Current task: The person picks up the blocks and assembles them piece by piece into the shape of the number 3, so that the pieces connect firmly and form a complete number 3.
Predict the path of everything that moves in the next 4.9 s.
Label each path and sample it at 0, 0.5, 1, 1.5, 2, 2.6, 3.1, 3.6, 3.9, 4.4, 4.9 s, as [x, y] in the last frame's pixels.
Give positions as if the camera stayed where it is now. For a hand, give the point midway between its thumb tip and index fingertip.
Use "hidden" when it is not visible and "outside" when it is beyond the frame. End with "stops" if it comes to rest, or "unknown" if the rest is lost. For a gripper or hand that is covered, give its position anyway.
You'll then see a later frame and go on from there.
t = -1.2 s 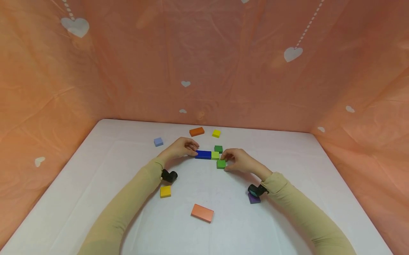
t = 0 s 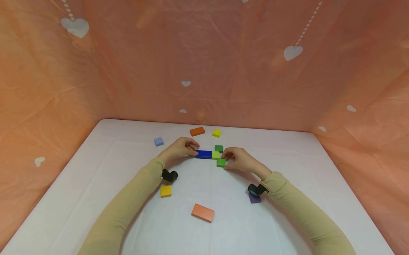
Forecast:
right hand: [220, 163] [223, 161] [232, 157] [242, 164] [251, 177] [254, 188] [253, 193] stops

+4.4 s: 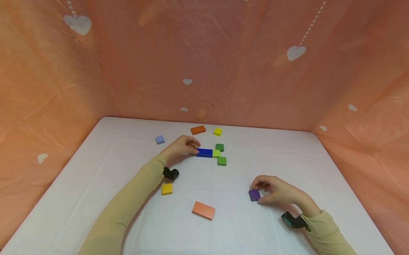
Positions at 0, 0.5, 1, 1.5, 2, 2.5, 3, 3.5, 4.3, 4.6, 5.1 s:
purple square block: [254, 195] [254, 194] [246, 188] [232, 181] [227, 174] [223, 172] [221, 173] [220, 171] stops
right hand: [253, 196] [253, 195] [244, 188] [231, 182] [225, 175] [220, 173] [219, 173] [219, 172] stops

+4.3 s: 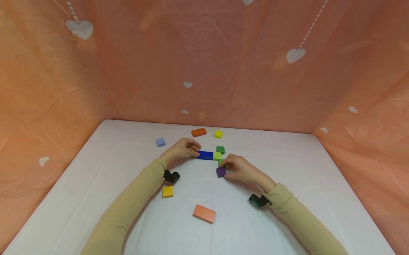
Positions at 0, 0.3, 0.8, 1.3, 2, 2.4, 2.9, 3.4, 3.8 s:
right hand: [219, 173] [220, 173] [220, 172] [222, 169] [217, 175] [210, 185] [201, 200] [198, 207] [197, 209]

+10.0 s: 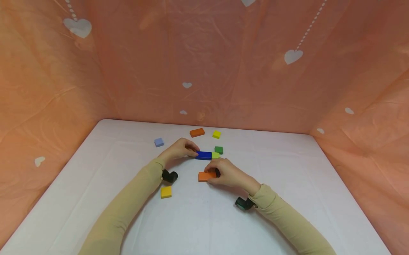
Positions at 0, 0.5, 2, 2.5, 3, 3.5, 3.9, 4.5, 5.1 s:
left hand: [197, 153] [196, 153] [197, 153] [193, 151] [186, 148] [179, 154] [170, 169] [163, 186] [164, 191]

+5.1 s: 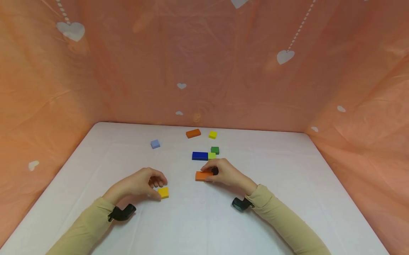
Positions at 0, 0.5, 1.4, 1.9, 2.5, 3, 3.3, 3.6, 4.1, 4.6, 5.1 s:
golden yellow square block: [163, 193] [164, 191] [169, 186] [179, 178] [189, 176] stops
left hand: [161, 192] [161, 193] [167, 188] [177, 180] [187, 178] [188, 177] [189, 176] [189, 175] stops

